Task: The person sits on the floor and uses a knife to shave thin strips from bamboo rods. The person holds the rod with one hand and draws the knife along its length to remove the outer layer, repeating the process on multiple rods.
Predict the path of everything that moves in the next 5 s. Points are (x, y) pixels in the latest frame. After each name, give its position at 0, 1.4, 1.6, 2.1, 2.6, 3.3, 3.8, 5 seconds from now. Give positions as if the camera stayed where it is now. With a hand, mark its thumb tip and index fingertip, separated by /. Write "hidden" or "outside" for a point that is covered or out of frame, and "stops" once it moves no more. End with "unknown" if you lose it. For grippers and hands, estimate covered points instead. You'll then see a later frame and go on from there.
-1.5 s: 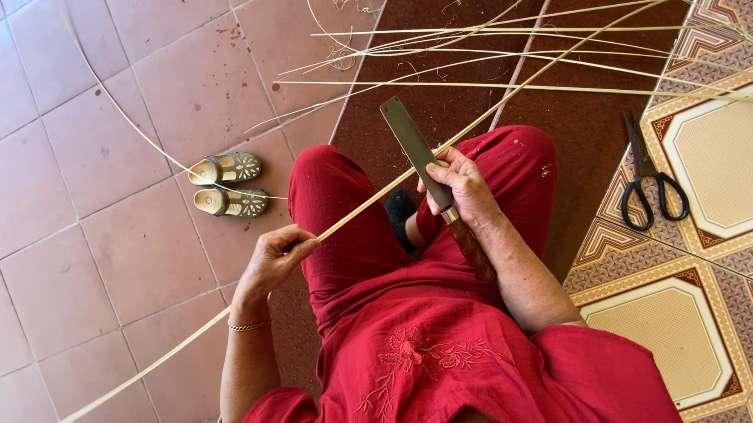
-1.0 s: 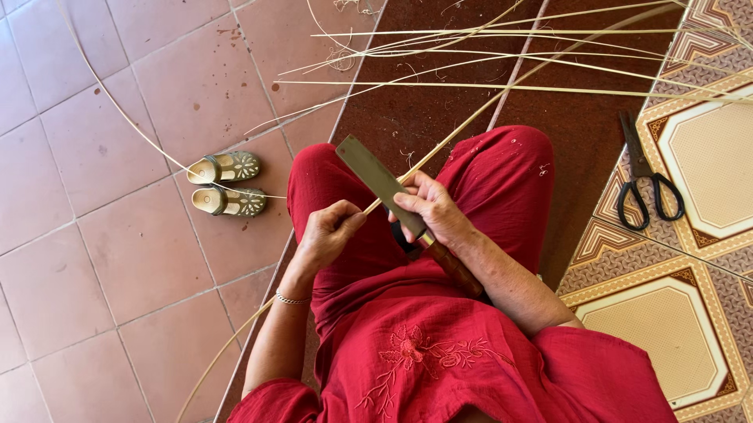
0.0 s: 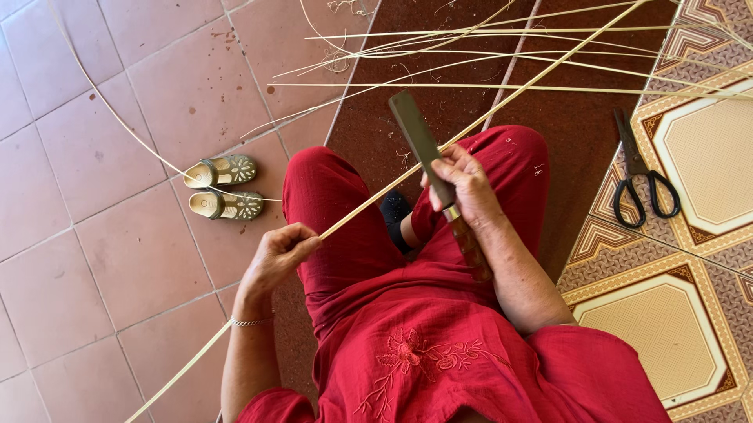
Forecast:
wooden-handled knife: (441, 188) (413, 215) (413, 213) (458, 177) (392, 233) (396, 225) (429, 191) (374, 190)
long bamboo strip: (394, 183) (416, 158) (417, 164) (420, 160) (413, 156) (410, 154) (397, 174) (341, 184)
left hand: (318, 241)/(319, 244) (334, 225)/(332, 223) (332, 229)/(330, 227) (328, 231)/(325, 224) (350, 214)/(349, 207) (343, 223)/(344, 224) (318, 242)/(321, 243) (286, 247)/(296, 251)
right hand: (435, 163)/(432, 158) (404, 190)/(397, 178) (407, 185)/(400, 178) (455, 152)/(443, 139) (380, 214)/(367, 197) (390, 200)/(383, 190) (422, 167)/(417, 159) (363, 167)/(356, 164)

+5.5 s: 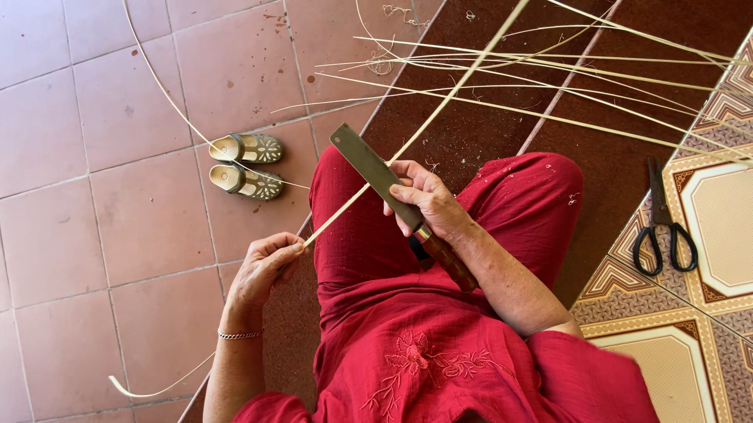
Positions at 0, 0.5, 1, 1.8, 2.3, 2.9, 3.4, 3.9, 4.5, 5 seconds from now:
wooden-handled knife: (404, 209) (414, 210) (402, 240) (443, 222) (452, 227) (493, 210) (482, 217) (440, 238) stops
long bamboo strip: (359, 194) (370, 191) (429, 171) (452, 157) (464, 165) (461, 181) (455, 184) (466, 177) stops
left hand: (298, 245)/(306, 253) (310, 246)/(311, 243) (371, 213)/(372, 204) (379, 219)/(382, 217) (398, 191)/(400, 193) (268, 175)/(267, 172) (367, 211)/(363, 195) (387, 221)/(383, 220) (375, 227)/(376, 217) (386, 228)/(385, 225)
right hand: (394, 186)/(384, 172) (407, 185)/(400, 170) (395, 220)/(390, 203) (437, 198)/(430, 176) (452, 204)/(447, 180) (499, 187)/(498, 163) (484, 193)/(481, 173) (441, 213)/(436, 198) (449, 207)/(448, 191) (440, 212)/(437, 200)

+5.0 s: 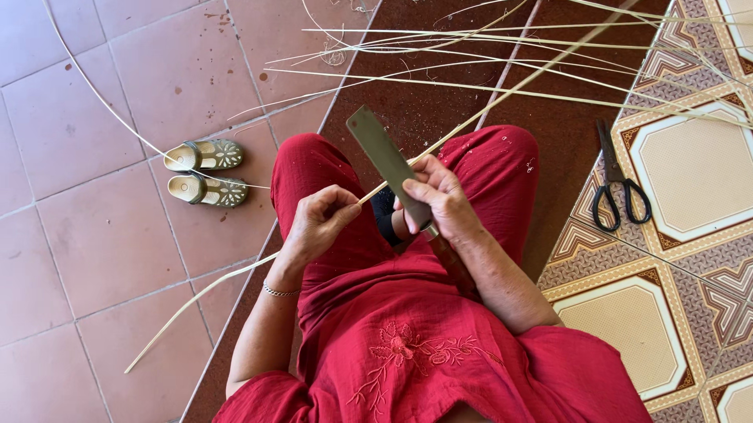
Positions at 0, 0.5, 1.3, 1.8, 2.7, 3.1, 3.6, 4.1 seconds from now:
wooden-handled knife: (414, 204) (417, 198) (437, 183) (387, 224) (414, 200) (436, 181) (489, 151) (402, 215)
long bamboo strip: (429, 150) (427, 149) (397, 158) (389, 170) (380, 186) (397, 170) (409, 161) (397, 163)
left hand: (358, 208)/(356, 205) (351, 208)/(351, 203) (337, 204)/(335, 198) (354, 207)/(357, 200) (339, 220)/(341, 216) (317, 228)/(318, 224) (295, 232)/(293, 224) (345, 205)/(344, 200)
right hand: (407, 183)/(403, 173) (411, 178)/(408, 168) (435, 162)/(426, 137) (379, 207)/(367, 193) (410, 177)/(401, 168) (436, 156)/(430, 147) (497, 125)/(490, 118) (392, 194)/(379, 171)

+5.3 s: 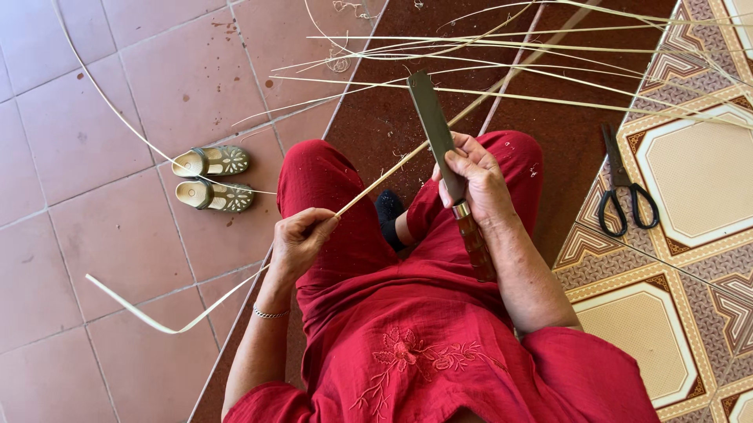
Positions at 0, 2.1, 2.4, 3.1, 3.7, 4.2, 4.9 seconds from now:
wooden-handled knife: (452, 179) (494, 118) (499, 131) (504, 132) (502, 131) (501, 134) (490, 131)
long bamboo strip: (400, 163) (137, 214) hidden hidden (199, 168) (199, 168) (197, 195)
left hand: (338, 219)/(339, 216) (55, 194)/(78, 197) unknown
right hand: (445, 156)/(435, 141) (500, 72)/(484, 64) (501, 101)/(488, 97) (505, 103)/(493, 98) (503, 100)/(492, 98) (502, 103)/(490, 99) (493, 105)/(482, 101)

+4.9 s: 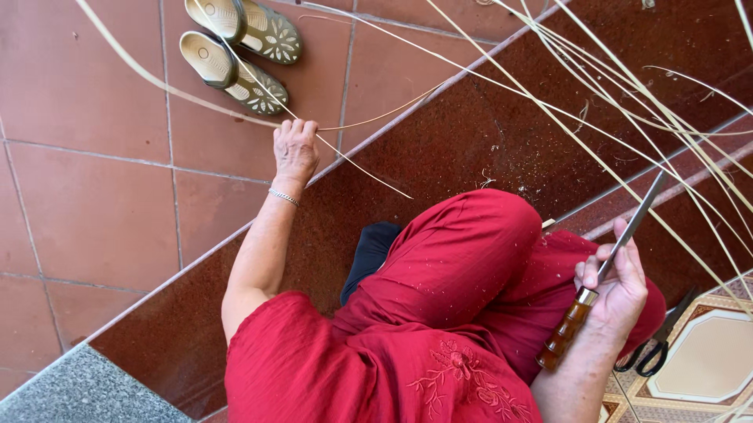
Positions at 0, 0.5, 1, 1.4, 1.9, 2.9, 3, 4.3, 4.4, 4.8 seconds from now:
wooden-handled knife: (604, 270) (594, 261) (574, 282) (545, 290) (512, 275) (501, 311) (481, 317) (469, 331) (483, 331) (501, 338)
long bamboo strip: (235, 114) (268, 99) (354, 84) (269, 36) stops
long pointed bamboo strip: (594, 156) (594, 156) (594, 156) (594, 156) (557, 202) (558, 281) (545, 286) (518, 301) (522, 301) (499, 294)
thin curved bamboo strip: (212, 26) (204, 26) outside (243, 19) stops
left hand: (312, 126)/(318, 118) (358, 154)/(368, 144) (431, 146)/(433, 144) (500, 165)/(530, 157) (540, 176)/(534, 169) (447, 251)/(452, 242) (453, 271)/(456, 261) (437, 290)/(435, 286) (429, 288)/(424, 285) (387, 270)/(385, 268)
right hand: (628, 252)/(619, 233) (621, 242)/(613, 222) (602, 267)/(601, 236) (574, 275)/(571, 244) (543, 265)/(545, 225) (524, 299)/(528, 279) (501, 302)/(505, 279) (488, 317)/(486, 299) (498, 318)/(495, 303) (523, 327)/(521, 314)

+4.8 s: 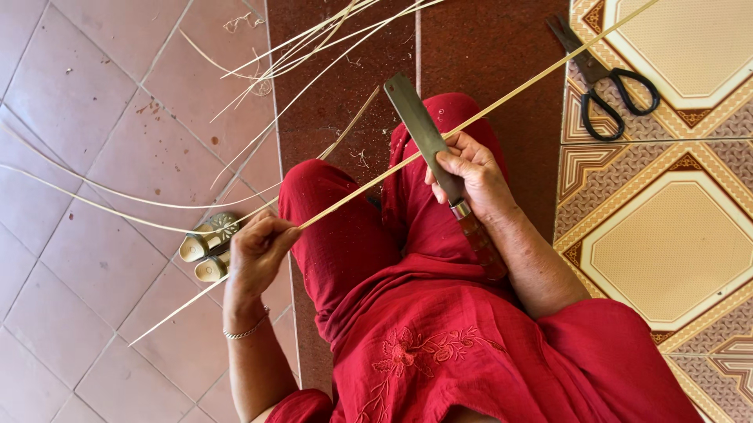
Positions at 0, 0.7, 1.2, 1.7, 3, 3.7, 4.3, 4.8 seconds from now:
wooden-handled knife: (446, 180) (449, 180) (427, 193) (406, 213) (409, 209) (447, 181) (454, 177) (430, 188)
long pointed bamboo strip: (412, 157) (418, 156) (439, 142) (402, 166) (411, 161) (414, 162) (421, 154) (429, 143)
left hand: (300, 231)/(296, 231) (330, 214)/(325, 214) (350, 207)/(345, 197) (344, 212)/(345, 206) (354, 206)/(349, 202) (316, 229)/(310, 230) (336, 215)/(332, 211) (346, 213)/(338, 214)
right hand: (442, 154)/(434, 148) (445, 152)/(438, 148) (422, 169)/(413, 159) (396, 189)/(386, 182) (401, 184)/(395, 176) (444, 154)/(438, 147) (452, 149)/(448, 143) (425, 162)/(420, 155)

